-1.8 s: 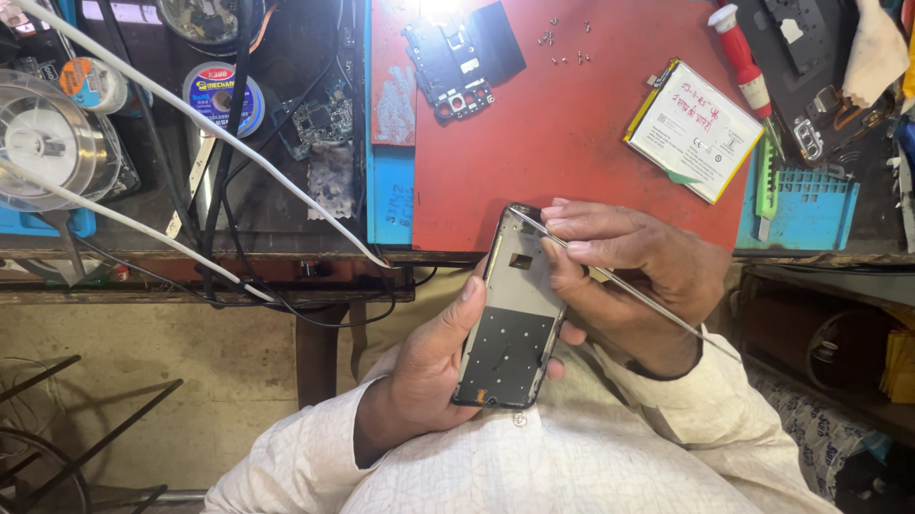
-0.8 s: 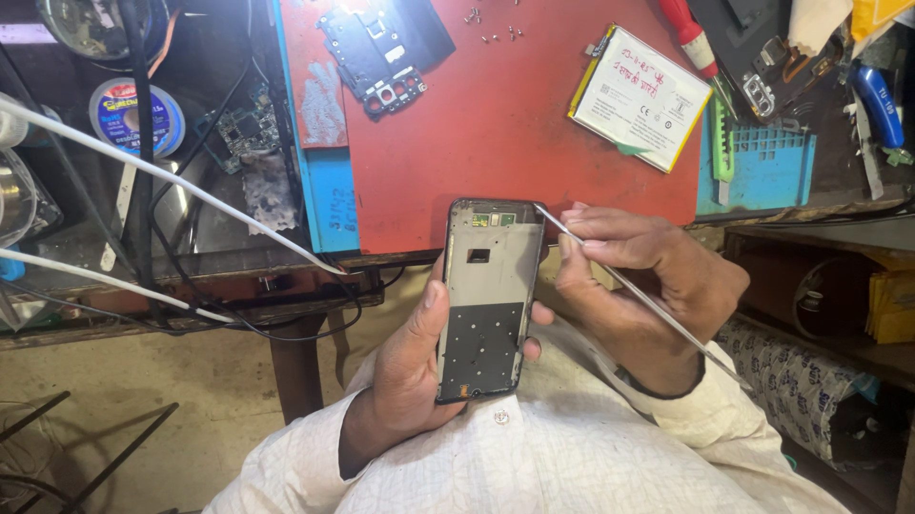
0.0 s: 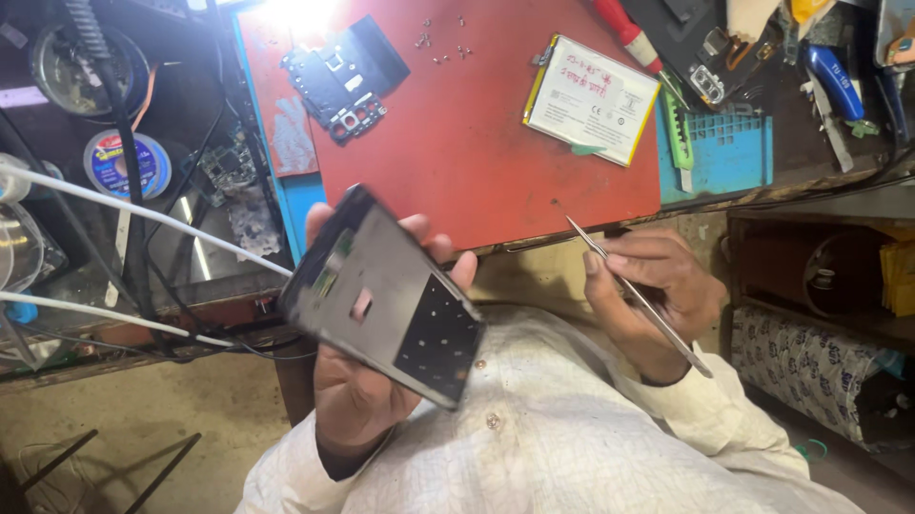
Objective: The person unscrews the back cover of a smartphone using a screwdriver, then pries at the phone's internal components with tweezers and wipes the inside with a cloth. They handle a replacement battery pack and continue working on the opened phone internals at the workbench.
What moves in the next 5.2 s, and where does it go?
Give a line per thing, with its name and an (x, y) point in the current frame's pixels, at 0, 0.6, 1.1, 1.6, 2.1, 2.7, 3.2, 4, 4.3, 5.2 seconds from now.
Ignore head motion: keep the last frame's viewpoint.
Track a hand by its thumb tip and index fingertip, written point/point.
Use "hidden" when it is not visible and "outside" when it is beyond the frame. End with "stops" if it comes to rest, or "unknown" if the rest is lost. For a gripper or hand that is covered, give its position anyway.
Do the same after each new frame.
opened smartphone chassis: (383, 297) (474, 244) (475, 240) (475, 239) (474, 239) (476, 243) (476, 247) (471, 253) (473, 253) (400, 284)
metal tweezers: (638, 296) (554, 286) (512, 274) (506, 273) (506, 274) (506, 289) (575, 279) (657, 259) (668, 260) (761, 273)
left hand: (372, 375)/(327, 213) (473, 305)/(391, 199) (468, 299)/(398, 195) (468, 299)/(401, 196) (467, 300)/(403, 188) (468, 299)/(399, 198) (474, 308)/(403, 208) (475, 316)/(402, 221) (475, 316)/(400, 223) (411, 357)/(294, 249)
right hand: (588, 250)/(614, 254) (490, 280)/(500, 253) (429, 262)/(434, 238) (421, 264)/(427, 241) (421, 263)/(430, 240) (437, 272)/(441, 245) (498, 243)/(516, 228) (585, 214)/(604, 210) (596, 211)/(618, 206) (672, 225)/(694, 216)

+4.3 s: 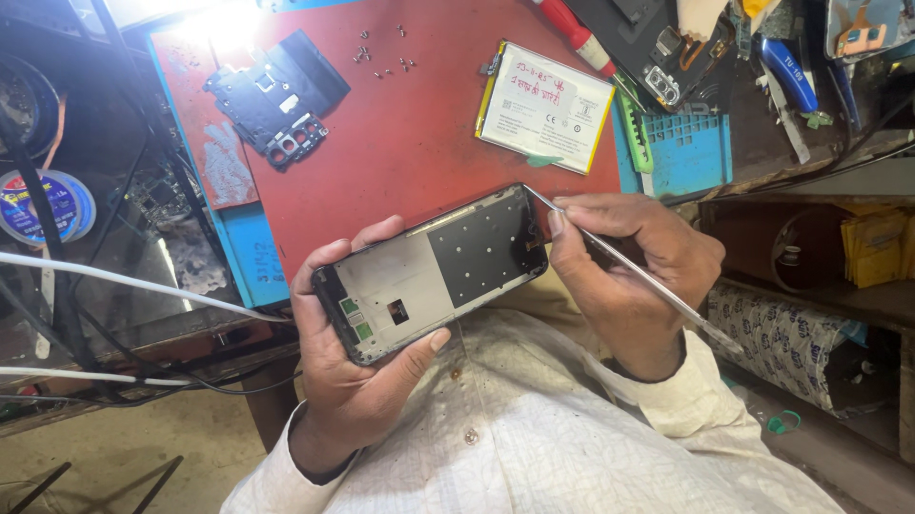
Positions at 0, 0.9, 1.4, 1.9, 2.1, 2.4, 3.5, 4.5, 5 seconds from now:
opened smartphone chassis: (433, 271) (358, 310) (292, 340) (317, 252) (372, 237) (617, 281) (675, 278) (683, 232) (574, 181)
metal tweezers: (632, 268) (726, 280) (512, 193) stops
beige cloth: (698, 16) (698, 16) outside outside (741, 98) (808, 162) (818, 157) (811, 196) (788, 243)
left hand: (441, 336)/(352, 246) (375, 386)/(238, 283) (245, 421)/(152, 289) (316, 333)/(262, 179) (419, 273)/(387, 200) (616, 317)/(611, 185) (671, 300)/(690, 171) (675, 274)/(692, 170) (619, 235)/(576, 156)
right hand: (557, 221)/(578, 214) (633, 233)/(655, 222) (700, 9)/(742, 0) outside (743, 129)/(771, 127) (778, 208)/(809, 200) (826, 198)/(836, 167) (783, 241)/(791, 225) (741, 259)/(754, 238)

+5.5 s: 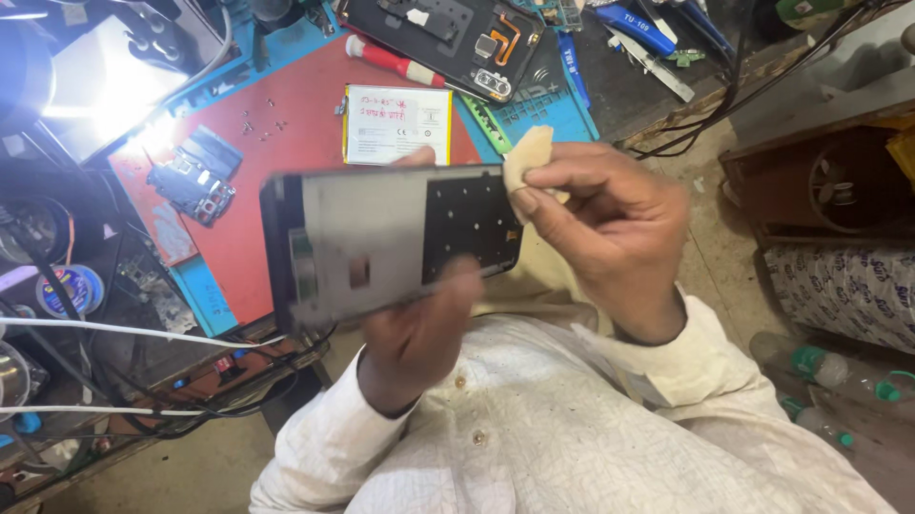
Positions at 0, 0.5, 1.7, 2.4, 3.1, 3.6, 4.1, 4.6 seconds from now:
opened smartphone chassis: (393, 243) (451, 314) (420, 287) (383, 269) (296, 287) (239, 284) (324, 277) (310, 273)
beige cloth: (528, 160) (456, 210) (502, 152) (423, 256) (353, 314) (453, 281) (360, 283) (279, 259)
left hand: (397, 256)/(363, 176) (432, 299)/(481, 206) (391, 308)/(395, 182) (382, 322)/(333, 198) (327, 358)/(253, 250) (233, 334)/(148, 228) (360, 304)/(248, 246) (333, 310)/(220, 215)
right hand: (538, 197)/(546, 182) (507, 233)/(486, 209) (493, 165)/(490, 148) (443, 223)/(449, 215) (382, 267)/(397, 267) (486, 253)/(480, 239) (396, 256)/(393, 236) (346, 244)/(348, 237)

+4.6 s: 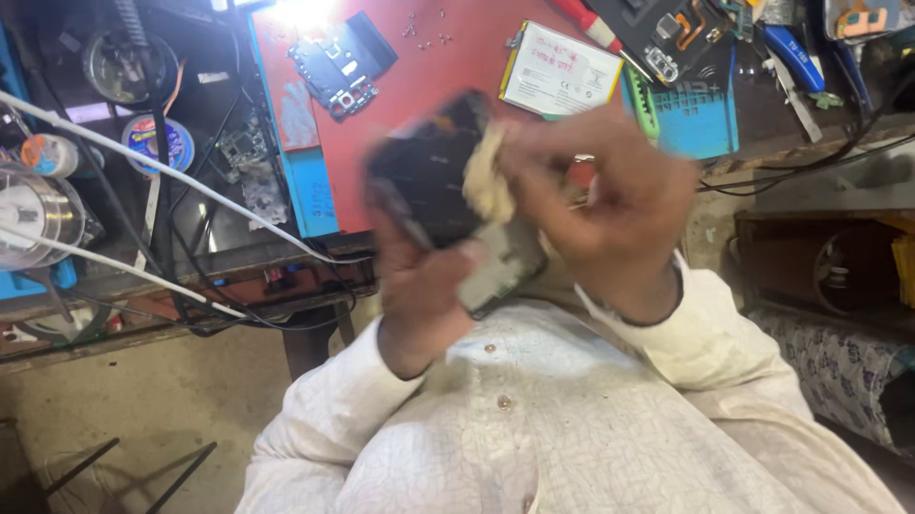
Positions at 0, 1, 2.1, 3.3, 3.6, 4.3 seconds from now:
opened smartphone chassis: (457, 203) (298, 193) (219, 406) (362, 253) (366, 189) (393, 140)
beige cloth: (488, 174) (722, 48) hidden hidden (739, 69) (739, 69)
left hand: (475, 245)/(381, 118) (213, 218)/(208, 127) (121, 377)/(161, 312) (281, 250)/(293, 153) (333, 173)/(309, 82) (410, 153)/(345, 45)
right hand: (515, 183)/(531, 176) (730, 85)/(726, 78) (522, 334)/(522, 278) (683, 25)/outside unknown

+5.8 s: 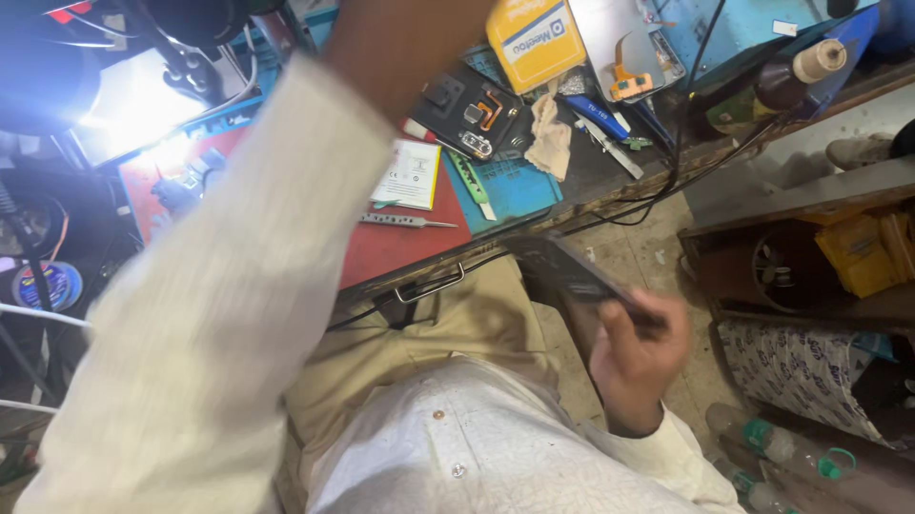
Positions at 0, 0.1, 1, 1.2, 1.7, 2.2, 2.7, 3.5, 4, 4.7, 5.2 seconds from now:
opened smartphone chassis: hidden (244, 240) (244, 240) (244, 240) (244, 240) (239, 241) (373, 331) (230, 268) (206, 283) (329, 346) (329, 339)
yellow-backed replacement screen: (583, 278) (566, 292) (468, 339) (477, 339) (602, 337) (555, 300) (522, 424) (484, 308) (501, 332) (412, 329) (339, 333)
right hand: (619, 308)/(642, 288) (601, 336)/(608, 337) (449, 397)/(507, 270) (482, 382)/(535, 247) (667, 357)/(547, 292) (620, 358)/(493, 281) (527, 509)/(430, 375) (433, 384)/(461, 234) (447, 402)/(473, 254) (406, 410)/(394, 267) (365, 403)/(332, 311)

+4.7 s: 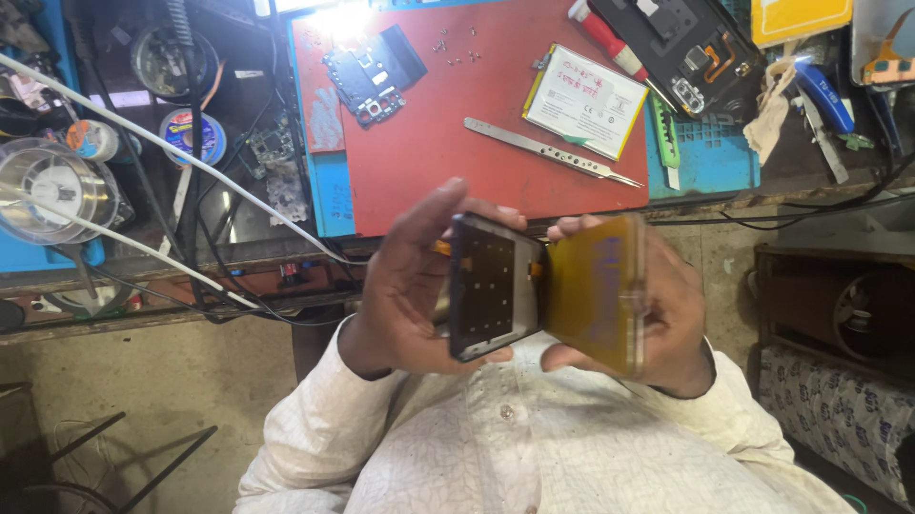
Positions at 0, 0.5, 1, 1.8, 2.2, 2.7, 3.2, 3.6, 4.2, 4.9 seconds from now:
opened smartphone chassis: (495, 286) (481, 276) (509, 238) (501, 247) (435, 207) (522, 159) (544, 163) (541, 160) (540, 163) (481, 144)
metal tweezers: (552, 153) (552, 153) (552, 153) (552, 153) (567, 155) (646, 250) (621, 233) (617, 234) (615, 237) (647, 276)
yellow-backed replacement screen: (595, 293) (516, 277) (520, 238) hidden hidden hidden hidden hidden hidden hidden
left hand: (502, 368)/(456, 194) (501, 352)/(490, 214) (474, 237)/(497, 164) (432, 264)/(422, 178) (384, 251)/(340, 209) (474, 238)/(424, 205) (481, 258)/(450, 222) (498, 244)/(451, 214) (502, 237)/(451, 212) (447, 218)/(384, 195)
right hand: (572, 373)/(585, 221) (515, 351)/(521, 252) (530, 303)/(591, 207) (599, 231)/(603, 222) (593, 175)/(598, 143) (612, 254)/(643, 241) (597, 235)/(614, 229) (589, 235)/(610, 228) (582, 236)/(602, 231) (599, 238)/(617, 243)

